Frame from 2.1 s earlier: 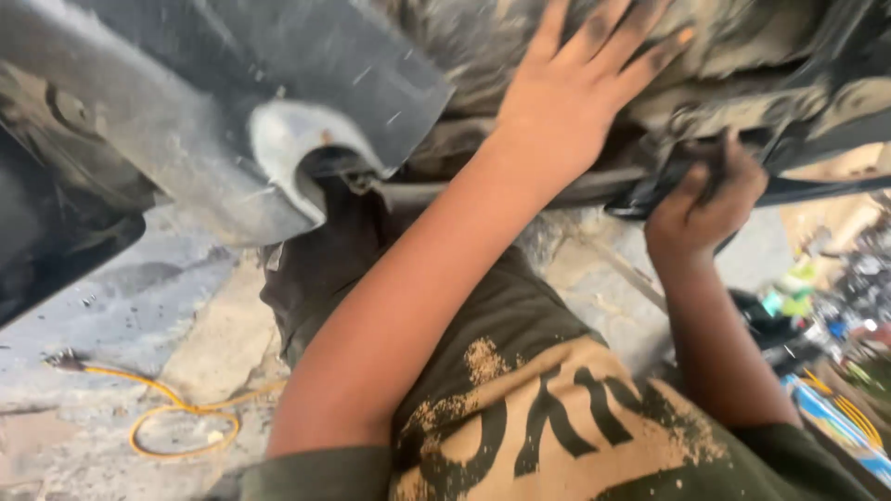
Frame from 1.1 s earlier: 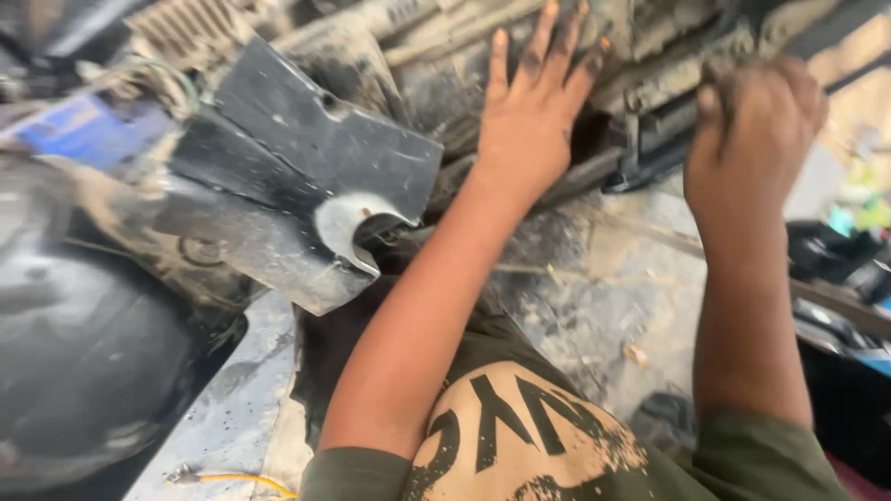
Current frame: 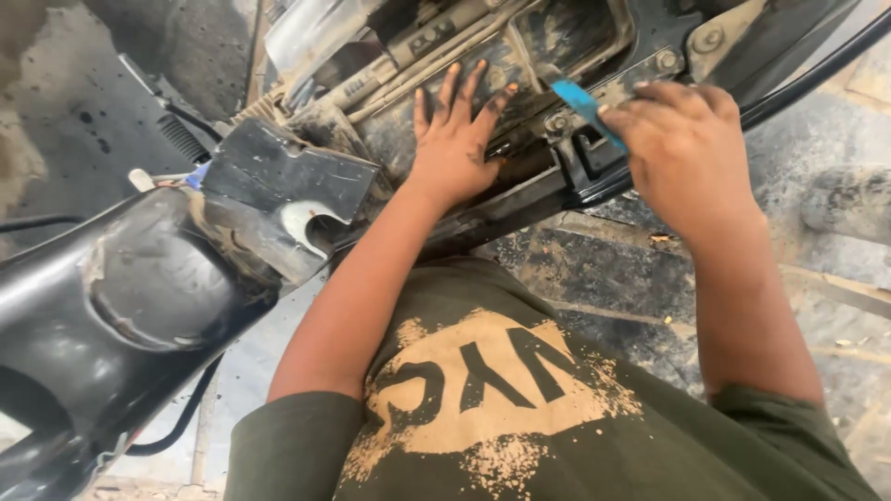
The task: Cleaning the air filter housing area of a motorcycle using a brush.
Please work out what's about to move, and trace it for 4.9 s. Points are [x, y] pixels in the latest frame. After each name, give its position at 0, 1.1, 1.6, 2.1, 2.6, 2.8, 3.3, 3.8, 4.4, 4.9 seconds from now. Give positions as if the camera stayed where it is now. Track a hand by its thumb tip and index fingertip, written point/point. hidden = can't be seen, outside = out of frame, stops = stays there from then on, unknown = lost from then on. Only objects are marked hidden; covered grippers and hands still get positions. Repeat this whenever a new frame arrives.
blue flat scraper blade with dark handle: [585, 109] [533, 70] [574, 50] [529, 82] [541, 46] [592, 14] [530, 40] [567, 41] [581, 56] [591, 56]
right hand: [640, 125]/[616, 112] [528, 119]/[519, 80] [548, 115]/[545, 71] [548, 104]/[540, 68] [549, 97]/[540, 57] [573, 78]/[571, 45] [556, 67]/[539, 33] [551, 70]/[542, 48] [550, 95]/[564, 63] [567, 107]/[568, 68]

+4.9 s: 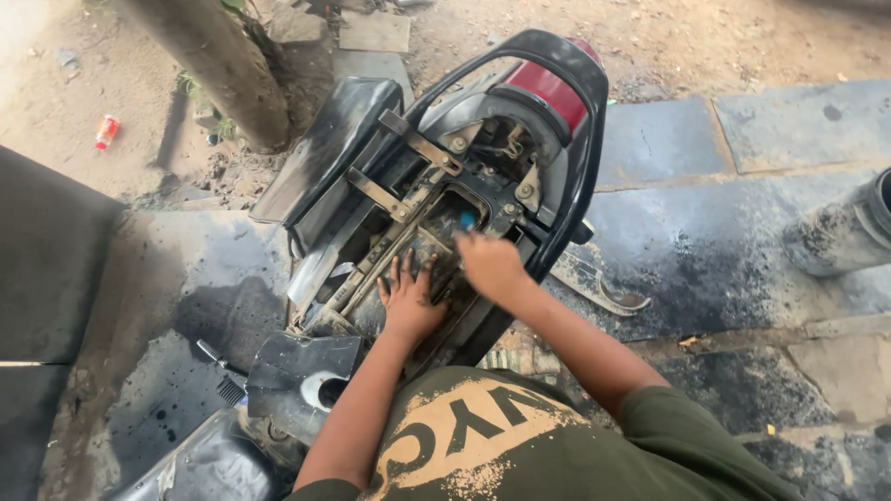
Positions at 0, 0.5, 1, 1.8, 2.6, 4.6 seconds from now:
blue flat scraper blade with dark handle: [466, 224] [447, 244] [455, 225] [462, 224] hidden hidden
left hand: [447, 305]/[431, 255] [447, 307]/[431, 259] [451, 306]/[435, 256] [452, 312]/[437, 267] [449, 308]/[434, 260] [444, 299]/[440, 288]
right hand: [468, 254]/[457, 235] [460, 261]/[446, 243] [462, 246]/[451, 230] [467, 257]/[455, 238] [470, 253]/[456, 232] [592, 191]/[593, 174]

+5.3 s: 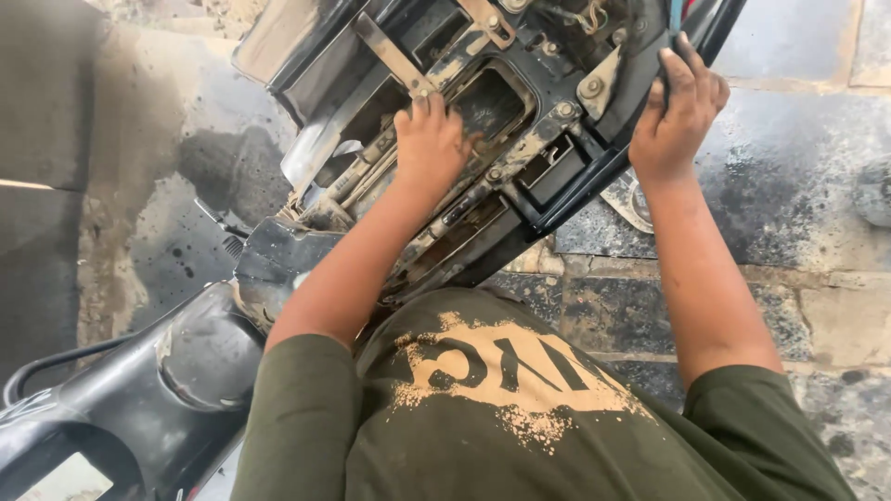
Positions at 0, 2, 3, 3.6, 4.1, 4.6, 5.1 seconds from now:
blue flat scraper blade with dark handle: [675, 21] [666, 10] [665, 39] [662, 69] [660, 92] [600, 105] [505, 127]

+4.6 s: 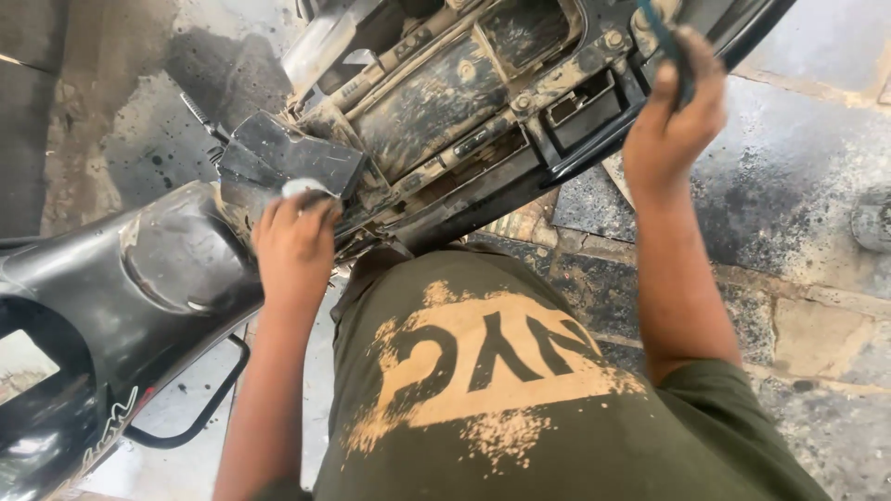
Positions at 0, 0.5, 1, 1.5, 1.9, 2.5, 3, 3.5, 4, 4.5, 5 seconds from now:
blue flat scraper blade with dark handle: [663, 36] [543, 56] [537, 63] [534, 69] [552, 43] [559, 48] [539, 56] [578, 58] [588, 10] outside outside
left hand: [332, 217]/[328, 204] [268, 311]/[241, 294] [271, 345]/[245, 331] [283, 334]/[260, 321] [299, 336]/[280, 325] [293, 386]/[282, 375] [322, 403]/[312, 393] [316, 389]/[306, 383] [373, 356]/[364, 354] [452, 221]/[441, 201] [521, 68]/[520, 15]
right hand: [672, 63]/[686, 31] [565, 60]/[558, 51] [556, 77]/[556, 63] [561, 84]/[555, 78] [577, 67]/[577, 55] [597, 83]/[585, 83] [569, 66]/[575, 53] [612, 52]/[623, 42] outside outside outside

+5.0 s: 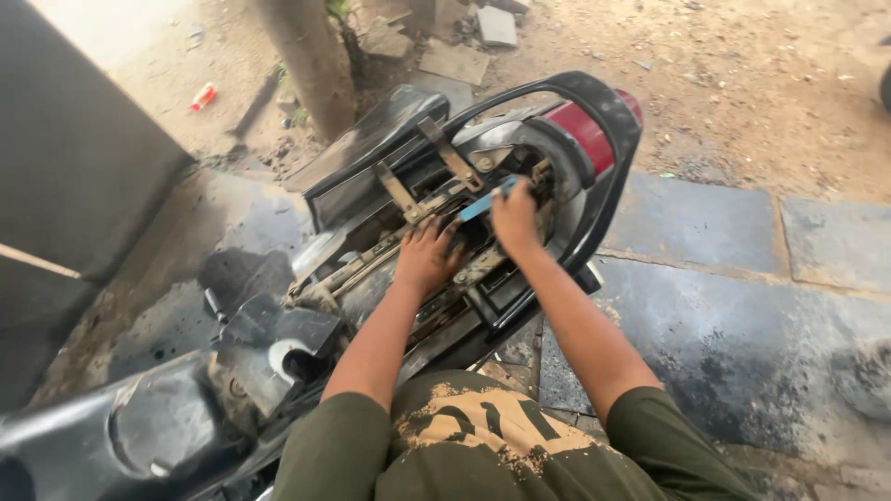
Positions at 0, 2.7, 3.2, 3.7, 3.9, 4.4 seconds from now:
blue flat scraper blade with dark handle: [483, 205] hidden [467, 236] hidden hidden hidden
left hand: [463, 249]/[457, 217] [445, 227]/[432, 201] [470, 265]/[465, 244] [452, 254]/[448, 266] [451, 251]/[451, 260] [428, 283]/[411, 268]

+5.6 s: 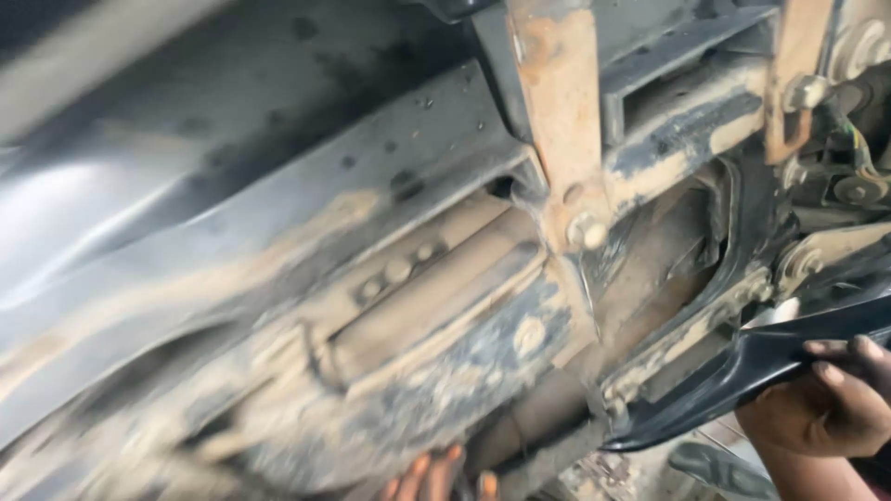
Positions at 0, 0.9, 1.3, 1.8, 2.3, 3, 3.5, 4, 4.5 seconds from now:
blue flat scraper blade with dark handle: hidden [843, 299] [702, 276] outside [746, 468] [843, 373] outside outside [862, 359]
right hand: [816, 362]/[835, 370] outside [790, 204]/[771, 216] outside [683, 500]/outside [887, 259]/[870, 281] outside outside [877, 383]/[875, 345]

